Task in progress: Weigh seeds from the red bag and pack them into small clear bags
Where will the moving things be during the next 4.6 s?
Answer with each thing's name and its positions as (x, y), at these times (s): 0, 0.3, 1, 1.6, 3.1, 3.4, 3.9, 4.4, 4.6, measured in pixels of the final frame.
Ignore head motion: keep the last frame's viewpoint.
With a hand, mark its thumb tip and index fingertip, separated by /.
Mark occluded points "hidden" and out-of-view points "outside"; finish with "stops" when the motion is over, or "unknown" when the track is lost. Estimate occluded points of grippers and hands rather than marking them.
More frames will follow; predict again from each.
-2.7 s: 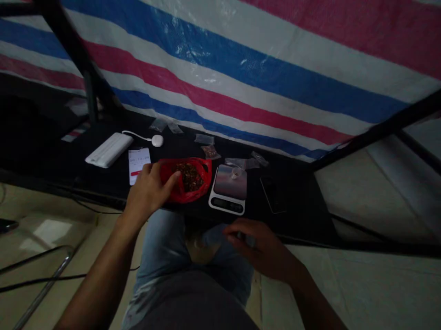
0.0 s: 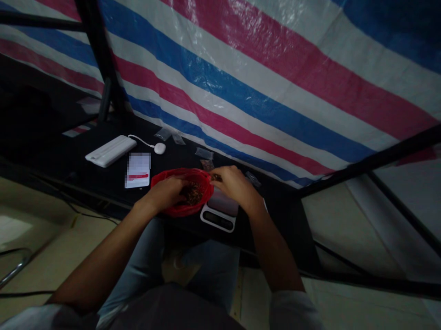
small portion of brown seeds: (216, 177) (231, 185) (229, 187) (228, 188) hidden hidden (228, 190) stops
left hand: (182, 197)/(193, 189) (188, 197)/(195, 190) (186, 190)/(194, 189) (191, 187)/(196, 185) unknown
right hand: (211, 182)/(207, 182) (233, 190)/(231, 191) (232, 190)/(228, 190) (231, 190)/(227, 190) (277, 223)/(275, 221) (271, 225)/(271, 227) (267, 224)/(273, 228) stops

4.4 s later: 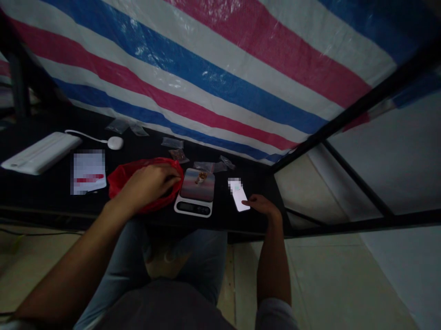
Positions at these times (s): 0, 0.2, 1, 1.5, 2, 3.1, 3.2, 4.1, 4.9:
small clear zip bag: (203, 166) (203, 166) (203, 166) (203, 166) (209, 165) (196, 181) (196, 180) (206, 150) (204, 161)
left hand: (177, 178)/(179, 178) (194, 181)/(194, 180) (205, 173)/(206, 171) (205, 176)/(207, 169) (209, 172)/(215, 163) (197, 189)/(198, 170) (198, 188)/(198, 168) (207, 154)/(209, 145) (147, 195)/(152, 187)
right hand: (242, 201)/(248, 205) (242, 200)/(248, 205) (244, 199)/(249, 205) (248, 195)/(251, 203) (223, 193)/(223, 185) (203, 183)/(196, 173) (203, 182)/(195, 172) (200, 186)/(203, 175) (158, 193)/(158, 184)

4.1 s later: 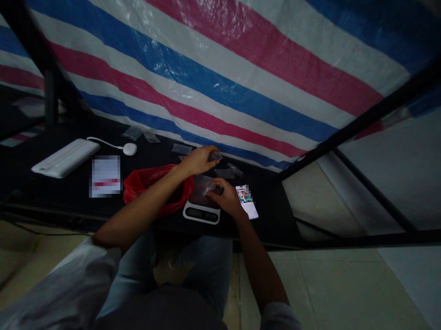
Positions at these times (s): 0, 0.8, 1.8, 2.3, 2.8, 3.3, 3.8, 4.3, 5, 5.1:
small clear zip bag: (214, 157) (213, 167) stops
small portion of brown seeds: hidden hidden (213, 177) (211, 181) (209, 180) (209, 182) (210, 184) stops
left hand: (216, 162)/(218, 153) (157, 200)/(162, 192) (164, 187)/(171, 189) (169, 186)/(177, 187) (206, 182)/(212, 187) (211, 187)/(216, 187) (215, 183)/(220, 185) (168, 192)/(173, 191) (209, 182)/(213, 185) (211, 182)/(214, 186)
right hand: (208, 193)/(211, 182) (168, 199)/(168, 189) (213, 181)/(209, 184) (210, 188)/(208, 186) (213, 182)/(207, 180) (231, 186)/(226, 184) (215, 191)/(212, 192) (216, 182)/(212, 182) (237, 202)/(234, 201) (237, 202)/(234, 202)

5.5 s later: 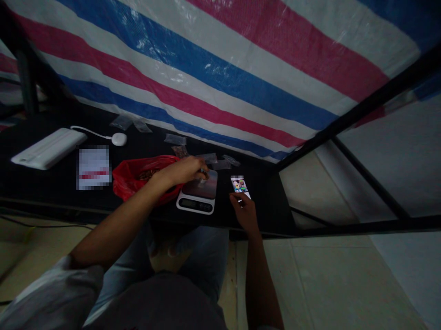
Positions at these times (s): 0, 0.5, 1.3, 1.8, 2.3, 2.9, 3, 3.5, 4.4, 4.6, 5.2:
left hand: (205, 175)/(208, 177) (162, 184)/(166, 181) (186, 173)/(192, 173) (206, 175)/(207, 181) (205, 176)/(214, 178) (209, 176)/(219, 169) (210, 176)/(219, 169) (196, 178)/(203, 164) (206, 178)/(212, 163) (206, 175)/(211, 162) (213, 167)/(215, 155)

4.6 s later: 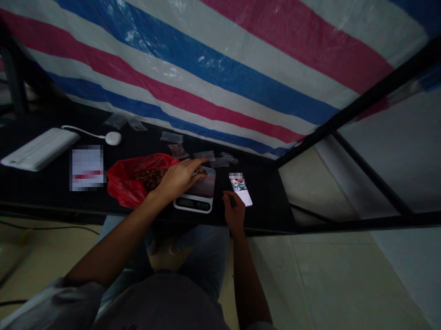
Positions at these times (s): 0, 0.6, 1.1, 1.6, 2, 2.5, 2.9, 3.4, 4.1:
small clear zip bag: (205, 155) (209, 155) (206, 142) (192, 180) (188, 182) (193, 180) (193, 179) (190, 173) (186, 182)
small portion of brown seeds: (202, 174) (202, 174) (202, 174) (202, 174) (203, 175) (201, 176) (198, 176) (182, 178) (177, 185)
left hand: (203, 173)/(208, 159) (211, 164)/(212, 152) (212, 143)/(211, 134) (185, 183)/(187, 170) (189, 191)/(189, 174) (192, 187)/(192, 172) (191, 187)/(192, 168) (185, 185)/(183, 163) (188, 189)/(182, 167)
right hand: (226, 194)/(222, 192) (226, 194)/(223, 192) (225, 196)/(221, 194) (206, 186)/(212, 176) (200, 180)/(204, 173) (201, 183)/(203, 173) (199, 183)/(194, 174) (194, 176)/(184, 167) (193, 183)/(191, 186)

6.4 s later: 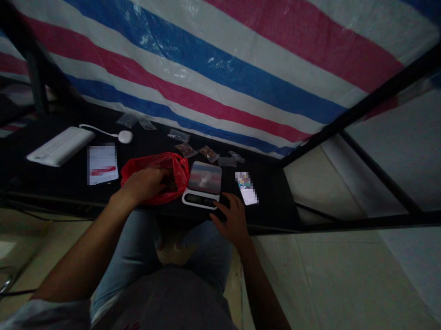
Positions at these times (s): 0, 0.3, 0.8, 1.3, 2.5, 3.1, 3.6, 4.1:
left hand: (166, 184)/(169, 180) (165, 179)/(169, 181) (164, 176)/(169, 178) (204, 171)/(209, 174) (207, 174)/(212, 179) unknown
right hand: (211, 213)/(212, 201) (225, 206)/(225, 195) (253, 197)/(256, 192) (254, 195)/(253, 190) stops

